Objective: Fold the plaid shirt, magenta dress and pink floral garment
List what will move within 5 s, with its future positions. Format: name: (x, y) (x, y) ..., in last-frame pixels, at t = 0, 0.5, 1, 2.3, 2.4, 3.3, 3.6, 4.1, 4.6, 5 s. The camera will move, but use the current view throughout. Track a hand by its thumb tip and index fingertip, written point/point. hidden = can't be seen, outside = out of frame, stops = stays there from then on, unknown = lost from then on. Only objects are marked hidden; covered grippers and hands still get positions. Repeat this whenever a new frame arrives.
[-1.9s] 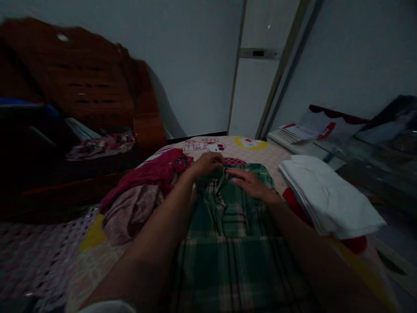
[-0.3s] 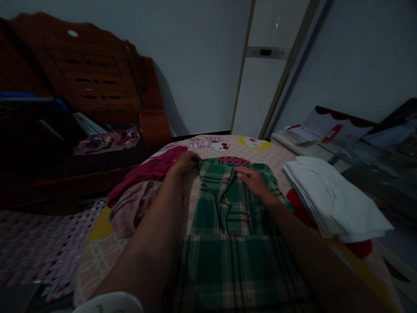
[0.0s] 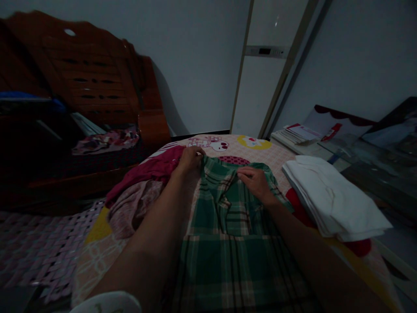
left hand: (200, 157)/(204, 156) (207, 158)/(212, 156) (206, 163)/(208, 158) (220, 166)/(222, 165) (220, 166)/(222, 165) (222, 169)/(226, 168) (227, 170)/(229, 170) (216, 167)/(219, 166) (238, 177)/(236, 175) (231, 169)/(227, 173)
right hand: (239, 174)/(235, 176) (242, 180)/(241, 184) (243, 181)/(242, 185) (241, 214)/(245, 213) (242, 215)/(247, 214) (244, 176)/(241, 174) (242, 175)/(242, 176) (243, 175)/(242, 173) (241, 173)/(242, 174) (237, 177)/(236, 179)

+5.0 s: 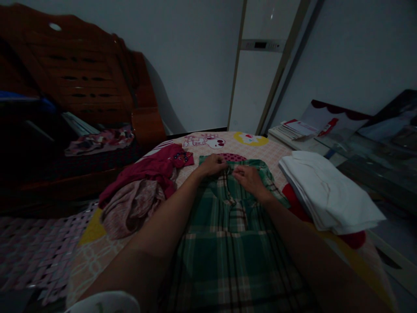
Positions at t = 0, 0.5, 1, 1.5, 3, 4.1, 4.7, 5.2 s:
left hand: (227, 166)/(224, 170) (219, 163)/(222, 161) (219, 160)/(215, 162) (222, 159)/(218, 164) (224, 158)/(219, 163) (209, 154)/(212, 152) (202, 168)/(196, 169) unknown
right hand: (233, 174)/(233, 177) (228, 189)/(228, 189) (228, 180)/(225, 179) (226, 183)/(227, 181) (224, 187)/(223, 189) (233, 193)/(239, 198) (232, 193)/(239, 197) (230, 193)/(235, 196)

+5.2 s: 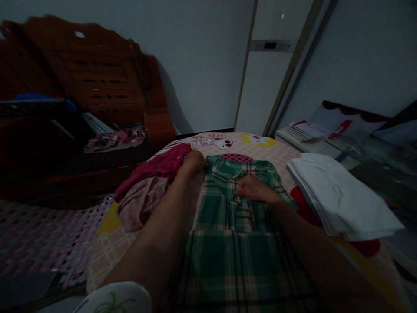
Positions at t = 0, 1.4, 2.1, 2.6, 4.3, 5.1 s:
right hand: (237, 193)/(242, 196) (267, 161)/(265, 160) (279, 163)/(274, 163) (274, 166)/(268, 163) unknown

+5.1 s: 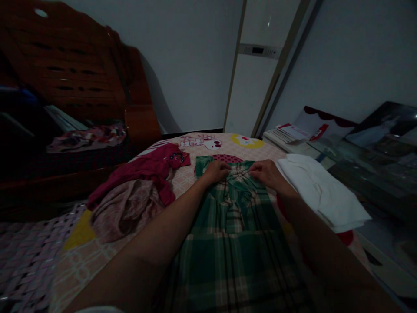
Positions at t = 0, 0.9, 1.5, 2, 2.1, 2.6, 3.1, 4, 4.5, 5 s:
left hand: (227, 171)/(230, 170) (225, 170)/(228, 167) (229, 171)/(229, 173) (225, 173)/(225, 174) (225, 172)/(226, 174) (223, 176)/(225, 175) (229, 156)/(230, 155) (217, 242)/(216, 228) (215, 243)/(218, 237) (221, 247)/(220, 245)
right hand: (251, 174)/(248, 175) (236, 216)/(238, 214) (262, 185)/(266, 188) (264, 170)/(261, 169) (263, 169)/(258, 165) (256, 163)/(254, 160) (252, 183)/(247, 176) (254, 240)/(250, 228) (255, 242)/(253, 232) (261, 250)/(257, 247)

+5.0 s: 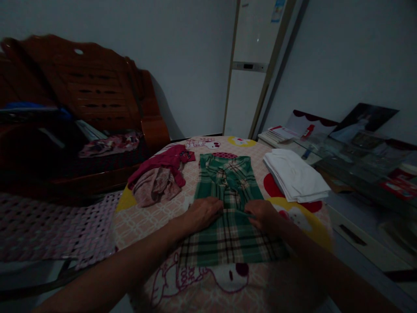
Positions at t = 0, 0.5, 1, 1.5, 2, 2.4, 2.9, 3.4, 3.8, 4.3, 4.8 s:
green plaid shirt: (229, 204) (229, 204) (229, 195) (228, 184) (227, 184) (227, 182) stops
left hand: (219, 213)/(219, 213) (216, 216)/(220, 214) (222, 190)/(222, 188) (220, 157)/(219, 156) (218, 159)/(219, 157) (217, 172)/(218, 163) (200, 174)/(196, 177) (204, 191)/(191, 194) (203, 188)/(192, 192) (204, 195)/(194, 195) (202, 199)/(196, 192)
right hand: (250, 218)/(247, 215) (249, 222)/(245, 220) (246, 192)/(243, 189) (238, 157)/(238, 156) (235, 164)/(233, 161) (237, 173)/(236, 167) (256, 183)/(258, 188) (259, 194)/(265, 197) (258, 191)/(261, 193) (258, 197)/(263, 196) (261, 199)/(263, 194)

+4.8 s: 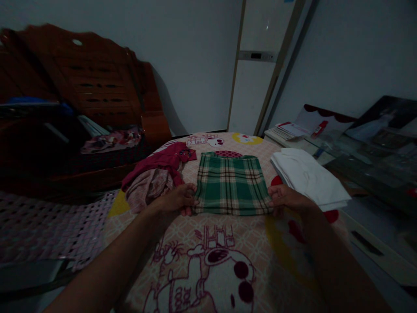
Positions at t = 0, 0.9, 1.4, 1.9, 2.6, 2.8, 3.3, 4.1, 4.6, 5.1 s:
green plaid shirt: (231, 182) (230, 183) (230, 183) (230, 185) (231, 189) (230, 190) (230, 189) (231, 186) (231, 197) (231, 198)
left hand: (202, 205)/(196, 195) (201, 218)/(215, 207) (199, 211)/(206, 210) (203, 202)/(199, 206) (207, 161)/(203, 162) (207, 162)/(203, 161) (205, 160)/(203, 158) (207, 157)/(207, 154) (203, 187)/(207, 186) (200, 183)/(200, 188)
right hand: (269, 207)/(271, 200) (260, 218)/(253, 212) (261, 208)/(254, 211) (261, 215)/(260, 216) (256, 164)/(255, 162) (254, 165)/(253, 163) (256, 161)/(257, 160) (261, 163)/(262, 159) (270, 190)/(264, 189) (264, 187)/(259, 189)

